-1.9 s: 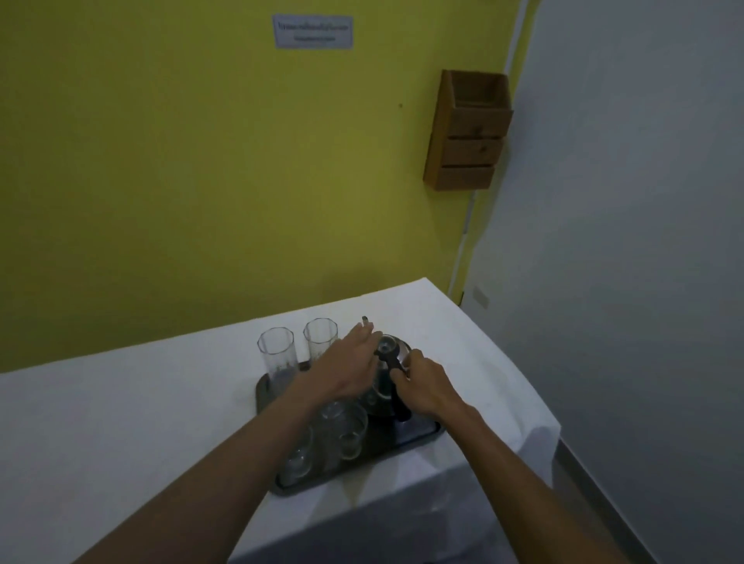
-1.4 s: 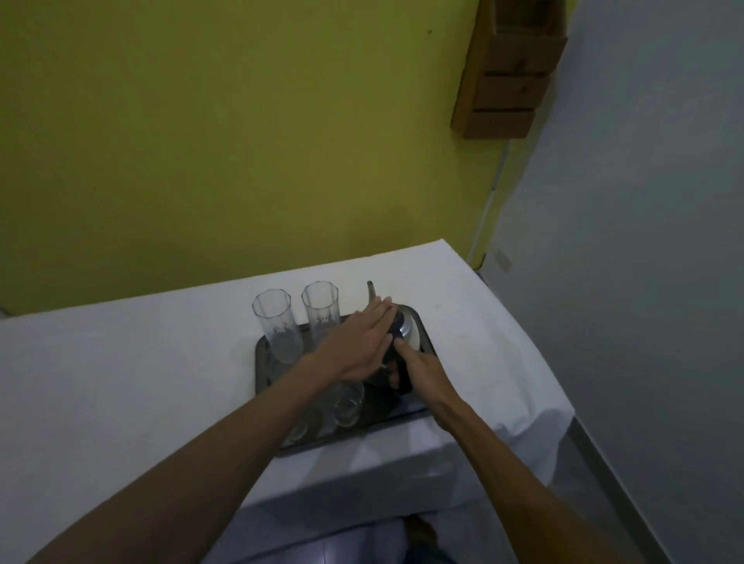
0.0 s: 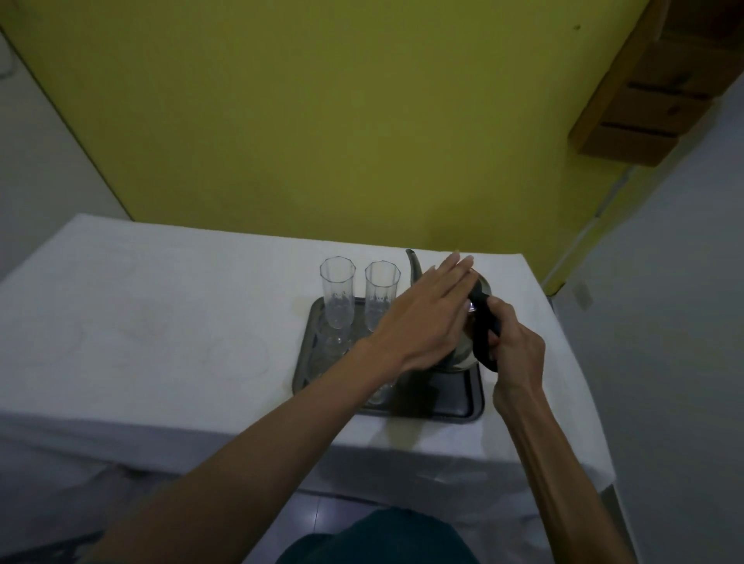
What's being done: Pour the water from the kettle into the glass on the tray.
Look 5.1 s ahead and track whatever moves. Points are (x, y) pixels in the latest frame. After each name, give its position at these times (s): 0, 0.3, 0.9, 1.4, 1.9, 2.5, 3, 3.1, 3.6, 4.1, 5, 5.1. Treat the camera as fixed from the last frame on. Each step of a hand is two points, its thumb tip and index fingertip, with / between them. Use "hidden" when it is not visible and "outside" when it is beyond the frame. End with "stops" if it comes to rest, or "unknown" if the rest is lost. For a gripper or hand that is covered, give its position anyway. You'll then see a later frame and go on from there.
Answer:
steel gooseneck kettle with black handle: (457, 324) (430, 309) (402, 313) (404, 313) (406, 316) (408, 317) (407, 315) (405, 315) (402, 315) stops
left hand: (465, 299)/(470, 266) (442, 266)/(446, 236) (401, 263)/(401, 232) (402, 266)/(405, 237) (403, 266)/(407, 236) (410, 268)/(409, 241) (407, 266)/(407, 240) (406, 266)/(406, 241) (401, 266)/(401, 237) (399, 266)/(399, 240) stops
right hand: (490, 297)/(481, 323) (465, 266)/(459, 292) (426, 259)/(426, 290) (424, 261)/(427, 291) (425, 263)/(427, 297) (427, 263)/(429, 296) (424, 261)/(430, 292) (423, 259)/(427, 291) (417, 259)/(426, 293) (416, 257)/(420, 294) stops

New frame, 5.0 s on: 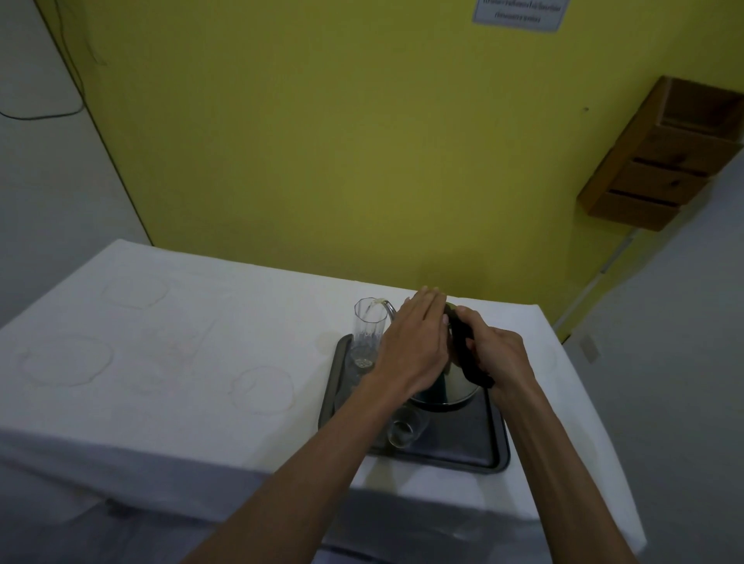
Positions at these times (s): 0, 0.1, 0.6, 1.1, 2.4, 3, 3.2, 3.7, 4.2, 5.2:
steel gooseneck kettle with black handle: (444, 358) (444, 359) (445, 357) (445, 357) (448, 358) (447, 356) (447, 353) (462, 379) (463, 385) (466, 389)
left hand: (442, 313)/(438, 288) (442, 314)/(439, 289) (442, 314)/(439, 288) (445, 311)/(440, 286) (447, 313)/(441, 288) (447, 310)/(440, 286) (456, 307)/(451, 283) (462, 335)/(453, 307) (459, 340)/(447, 315) (459, 345)/(451, 315)
right hand: (457, 306)/(458, 342) (457, 307)/(458, 341) (457, 307)/(459, 342) (457, 307)/(455, 339) (460, 307)/(461, 342) (460, 305)/(458, 343) (479, 304)/(473, 331) (483, 319)/(483, 353) (478, 324)/(484, 363) (480, 328)/(490, 368)

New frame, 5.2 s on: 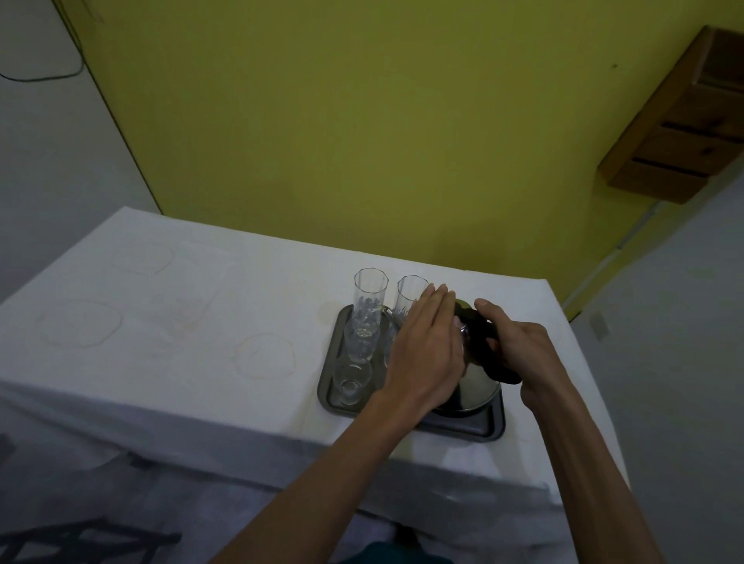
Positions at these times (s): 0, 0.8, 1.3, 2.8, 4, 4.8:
steel gooseneck kettle with black handle: (459, 359) (467, 361) (466, 361) (464, 363) (461, 361) (442, 399)
left hand: (454, 316)/(448, 286) (461, 319)/(452, 290) (458, 317)/(451, 290) (458, 320)/(452, 290) (454, 317)/(448, 289) (450, 345)/(450, 310)
right hand: (477, 299)/(485, 339) (480, 299)/(488, 338) (480, 300)/(494, 341) (480, 300)/(488, 341) (477, 298)/(484, 340) (482, 338)/(474, 378)

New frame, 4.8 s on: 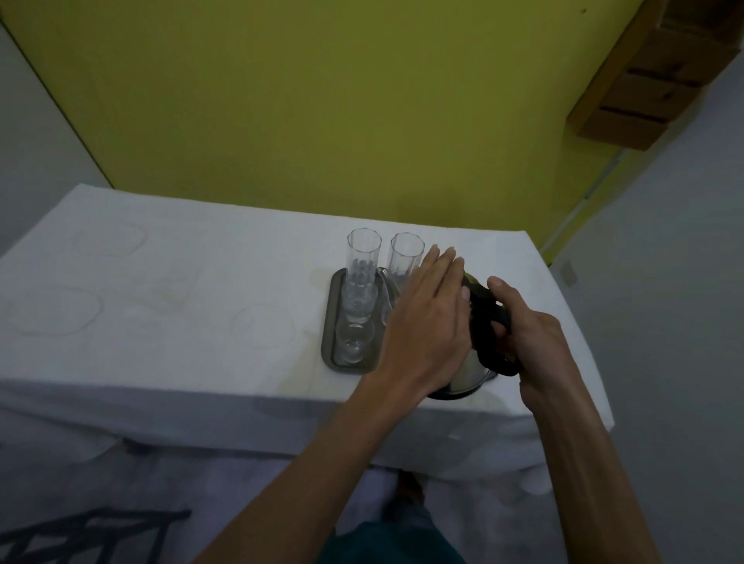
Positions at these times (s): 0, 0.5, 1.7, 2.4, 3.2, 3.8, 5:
steel gooseneck kettle with black handle: (456, 337) (435, 390) (435, 396) (434, 397) (432, 396) (432, 389) (431, 387)
left hand: (461, 286)/(455, 254) (434, 341)/(430, 309) (426, 349)/(423, 318) (425, 349)/(421, 318) (423, 348)/(419, 316) (425, 342)/(422, 312) (433, 340)/(428, 311)
right hand: (490, 277)/(485, 314) (460, 329)/(455, 371) (449, 334)/(450, 378) (447, 335)/(450, 379) (446, 333)/(451, 378) (447, 328)/(454, 375) (454, 331)/(456, 376)

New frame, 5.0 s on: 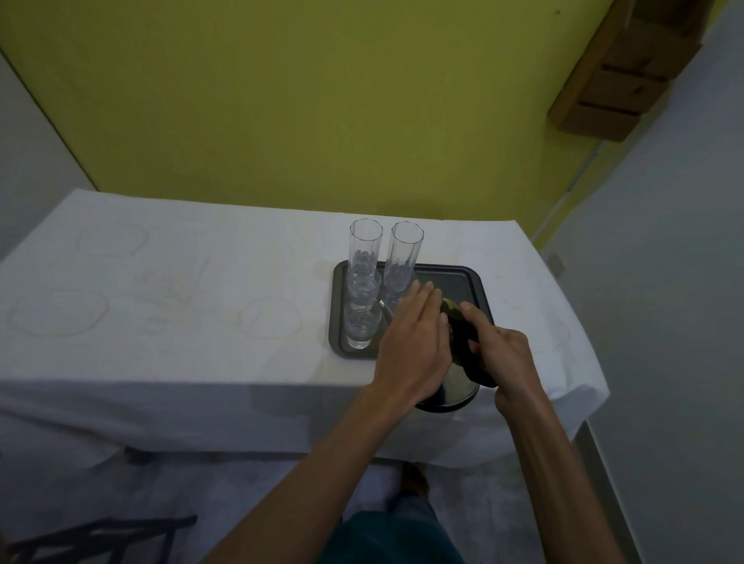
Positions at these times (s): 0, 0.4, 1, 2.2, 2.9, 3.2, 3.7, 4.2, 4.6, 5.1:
steel gooseneck kettle with black handle: (443, 355) (483, 335) (522, 328) (528, 335) (529, 328) (528, 330) (532, 330) (527, 327) (527, 323) (526, 321)
left hand: (442, 311)/(436, 286) (499, 293)/(491, 263) (522, 289)/(505, 262) (514, 299)/(491, 276) (511, 295)/(488, 272) (511, 296)/(487, 274) (513, 297)/(491, 274) (509, 294)/(487, 271) (506, 291)/(486, 268) (503, 289)/(483, 267)
right hand: (462, 302)/(466, 344) (523, 287)/(520, 321) (540, 278)/(562, 318) (524, 282)/(541, 314) (519, 274)/(535, 309) (518, 277)/(531, 313) (522, 276)/(537, 313) (518, 274)/(534, 310) (517, 272)/(534, 308) (518, 268)/(533, 304)

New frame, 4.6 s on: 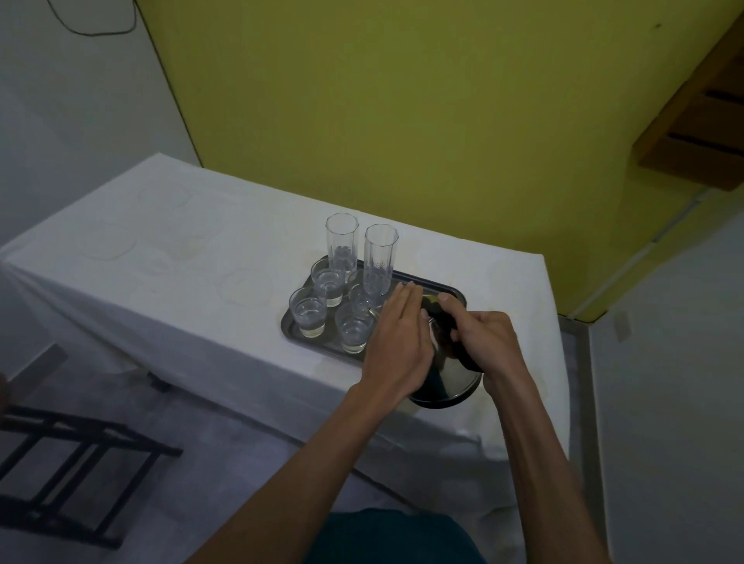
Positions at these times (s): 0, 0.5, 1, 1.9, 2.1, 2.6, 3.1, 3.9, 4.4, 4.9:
steel gooseneck kettle with black handle: (438, 350) (437, 348) (440, 347) (442, 350) (441, 348) (441, 349) (444, 326) (437, 303) stops
left hand: (422, 309)/(416, 282) (420, 306)/(414, 279) (423, 306)/(417, 279) (425, 306)/(418, 280) (425, 304)/(418, 278) (426, 306)/(418, 280) (441, 282)/(432, 254) (421, 267)/(412, 245) (415, 264)/(407, 242) (423, 263)/(416, 240)
right hand: (440, 291)/(449, 335) (441, 287)/(448, 331) (444, 288)/(451, 330) (444, 289)/(452, 333) (444, 288)/(452, 332) (444, 288)/(453, 331) (459, 272)/(469, 315) (437, 248)/(446, 284) (434, 241)/(441, 279) (442, 242)/(448, 281)

